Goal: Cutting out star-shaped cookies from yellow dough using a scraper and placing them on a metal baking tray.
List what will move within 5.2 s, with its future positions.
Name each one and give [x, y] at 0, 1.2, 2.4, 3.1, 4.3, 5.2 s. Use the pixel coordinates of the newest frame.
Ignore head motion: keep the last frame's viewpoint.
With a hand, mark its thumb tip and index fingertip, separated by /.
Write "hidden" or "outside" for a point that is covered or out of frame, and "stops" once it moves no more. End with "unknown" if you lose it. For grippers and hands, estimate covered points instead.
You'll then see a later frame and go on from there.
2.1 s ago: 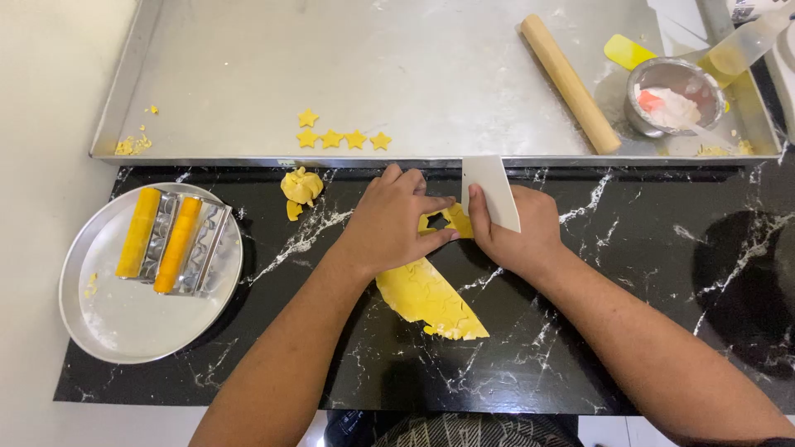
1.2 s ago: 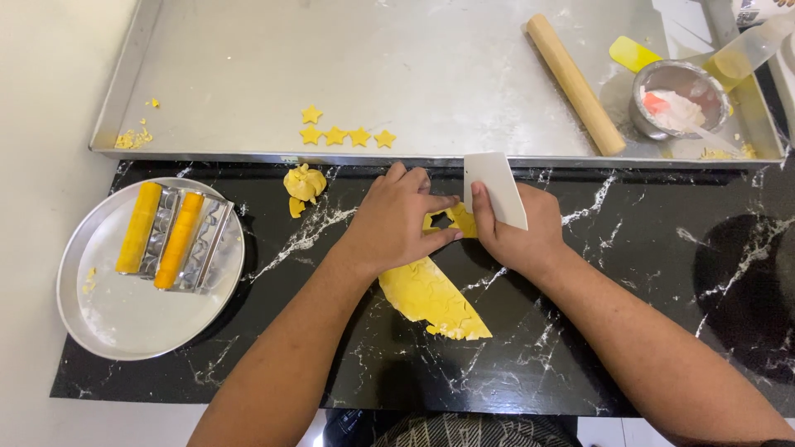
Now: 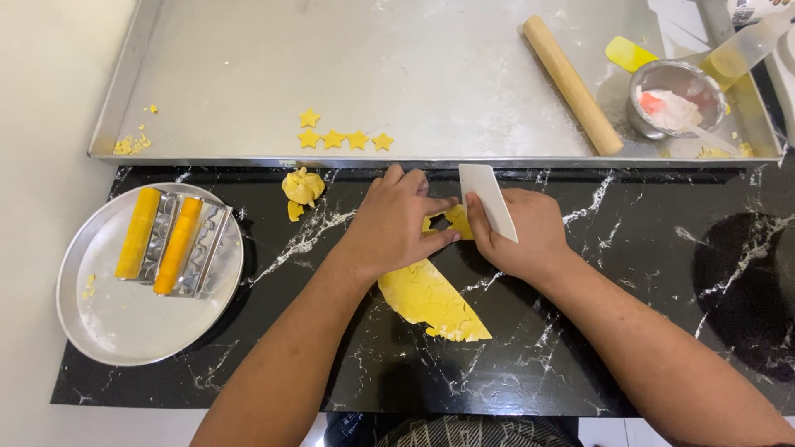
white plastic dough scraper: [488, 200] [547, 184] [507, 199] [497, 208] [607, 205] [607, 203]
yellow dough strip: [455, 222] [468, 225] [464, 225] [462, 227] [475, 225] [469, 225]
left hand: [453, 242]/[452, 205] [450, 222]/[449, 205] [449, 232]/[444, 203] [455, 252]/[442, 209] [448, 225]/[447, 205] [459, 212]/[458, 210]
right hand: [466, 198]/[480, 212] [513, 185]/[516, 185] [477, 210]/[482, 197] [471, 219]/[482, 214] [592, 222]/[611, 209] [481, 214]/[483, 209]

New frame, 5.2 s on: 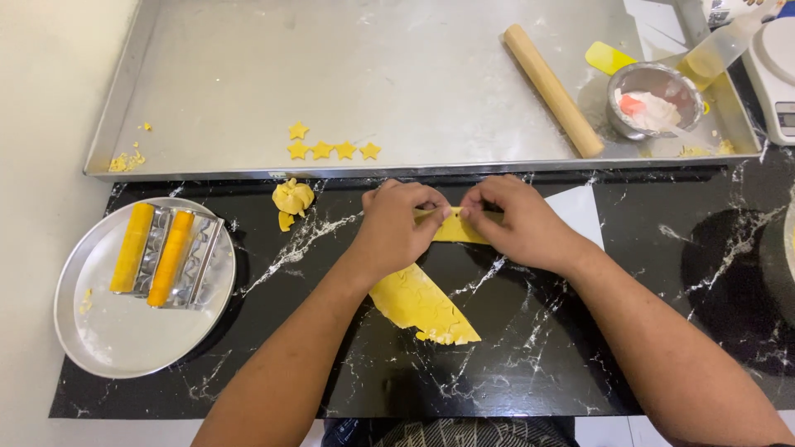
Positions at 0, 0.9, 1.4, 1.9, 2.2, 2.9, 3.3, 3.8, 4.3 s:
yellow dough strip: [456, 227] [456, 219] [455, 220] [467, 228] [459, 211] [453, 198] [446, 196] [453, 207] [460, 231]
left hand: [445, 214]/[445, 212] [444, 195]/[440, 198] [446, 225]/[445, 200] [465, 225]/[468, 225] [451, 201]/[457, 201] [460, 221]/[425, 180] [449, 207]/[421, 182] [439, 199]/[428, 170] [461, 236]/[455, 230]
right hand: [467, 216]/[469, 210] [467, 202]/[467, 203] [468, 233]/[454, 192] [484, 225]/[493, 134] [494, 198]/[497, 156] [485, 214]/[492, 153] [473, 225]/[471, 190] [481, 211]/[471, 203] [479, 225]/[469, 222]

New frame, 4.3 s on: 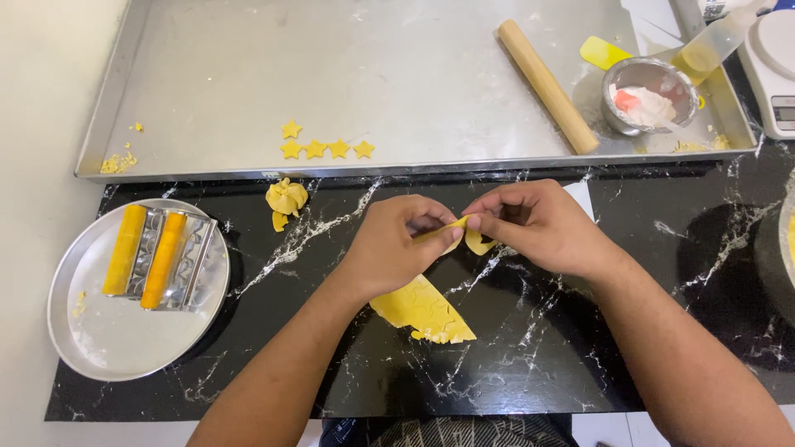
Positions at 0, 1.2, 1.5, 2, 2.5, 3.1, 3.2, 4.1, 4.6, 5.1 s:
yellow dough strip: [457, 231] [463, 223] [458, 224] [447, 224] [441, 219] [444, 222] [445, 222] [452, 235] stops
left hand: [458, 235]/[452, 230] [449, 210]/[447, 209] [446, 210]/[444, 206] [458, 225]/[455, 223] [452, 212]/[447, 212] [462, 231]/[457, 222] [461, 232]/[455, 223] [462, 251]/[466, 236] [455, 251]/[459, 234] [467, 247]/[462, 235]
right hand: [476, 225]/[466, 222] [484, 192]/[476, 198] [485, 197]/[474, 196] [481, 208]/[472, 196] [478, 224]/[471, 186] [469, 231]/[469, 189] [474, 234]/[470, 187] [479, 260]/[460, 184] [471, 257]/[460, 181] [478, 253]/[460, 181]

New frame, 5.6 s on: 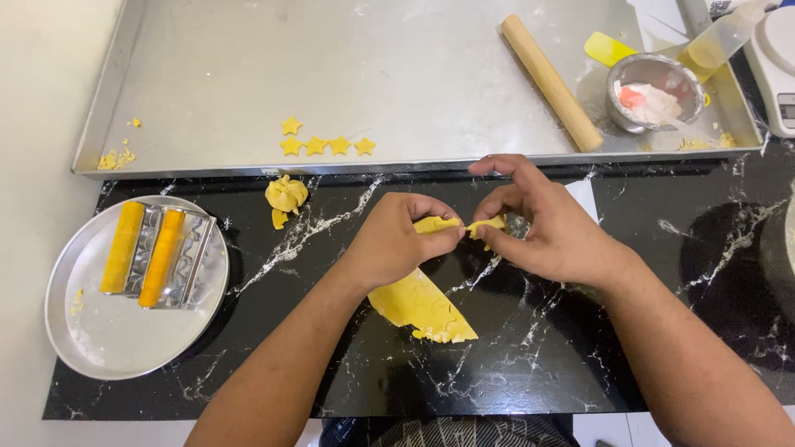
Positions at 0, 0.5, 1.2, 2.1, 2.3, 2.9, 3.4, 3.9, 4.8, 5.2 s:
yellow dough strip: [437, 225] [429, 234] [446, 234] [462, 232] [459, 232] [457, 227] stops
small yellow dough scrap: [488, 225] [494, 220] [464, 188] stops
left hand: [458, 237]/[456, 233] [448, 205]/[451, 205] [449, 213]/[458, 198] [457, 218]/[463, 212] [453, 213]/[459, 208] [452, 215]/[450, 190] [454, 215]/[456, 215] [459, 222]/[458, 218] [457, 226]/[455, 225] [453, 210]/[453, 210]
right hand: [486, 235]/[476, 171] [491, 219]/[485, 169] [465, 218]/[458, 197] [476, 220]/[468, 200] [473, 220]/[467, 205] [477, 217]/[476, 205] [475, 215]/[468, 203] [476, 215]/[470, 203] [466, 229]/[462, 212] [479, 212]/[474, 201]

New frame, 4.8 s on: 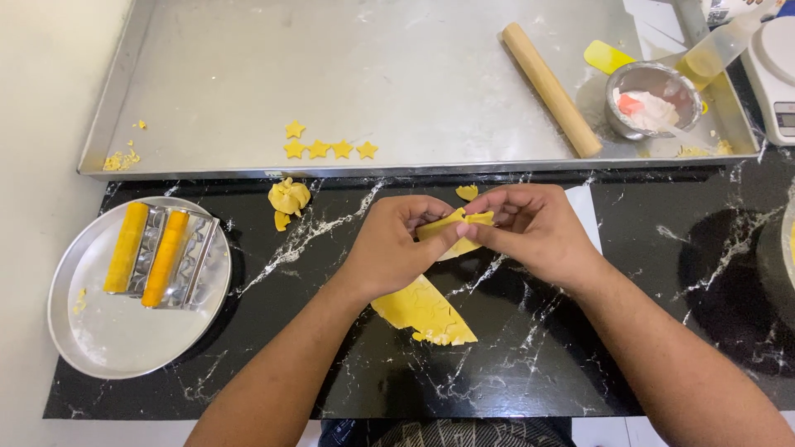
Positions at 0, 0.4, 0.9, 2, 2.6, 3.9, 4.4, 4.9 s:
yellow dough strip: [455, 228] [458, 227] [448, 227] [452, 231] [446, 242] stops
yellow dough star: hidden hidden hidden hidden [491, 240] [483, 219] [485, 237] [490, 238]
left hand: [461, 230]/[458, 229] [457, 213]/[456, 214] [468, 246]/[457, 210] [449, 229]/[457, 189] [473, 252]/[482, 228] [461, 219]/[473, 210] [471, 244]/[479, 227] [474, 245]/[481, 225]
right hand: [470, 233]/[465, 216] [482, 216]/[478, 205] [482, 229]/[476, 215] [507, 233]/[487, 202] [507, 249]/[482, 170] [495, 229]/[499, 161] [496, 240]/[491, 162] [499, 235]/[493, 163]

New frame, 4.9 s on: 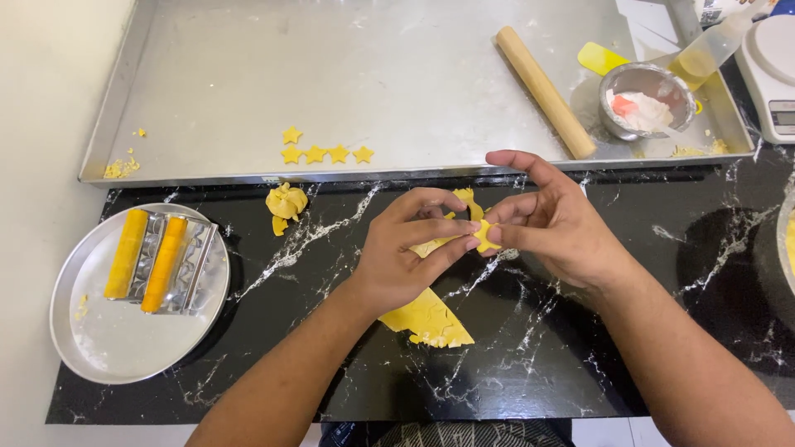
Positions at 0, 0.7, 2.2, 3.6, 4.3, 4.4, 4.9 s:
yellow dough star: [486, 237] [480, 241] [470, 226] [467, 232] [456, 228] [454, 225] [456, 204]
left hand: [469, 244]/[476, 225] [465, 252]/[472, 233] [459, 221]/[461, 209] [456, 238]/[460, 227] [449, 216]/[457, 216] [446, 213]/[456, 213] [399, 184]/[451, 194]
right hand: [494, 234]/[488, 163] [493, 237]/[487, 153] [473, 241]/[468, 231] [473, 249]/[463, 238] [474, 235]/[463, 207] [471, 231]/[461, 202] [456, 239]/[449, 209]

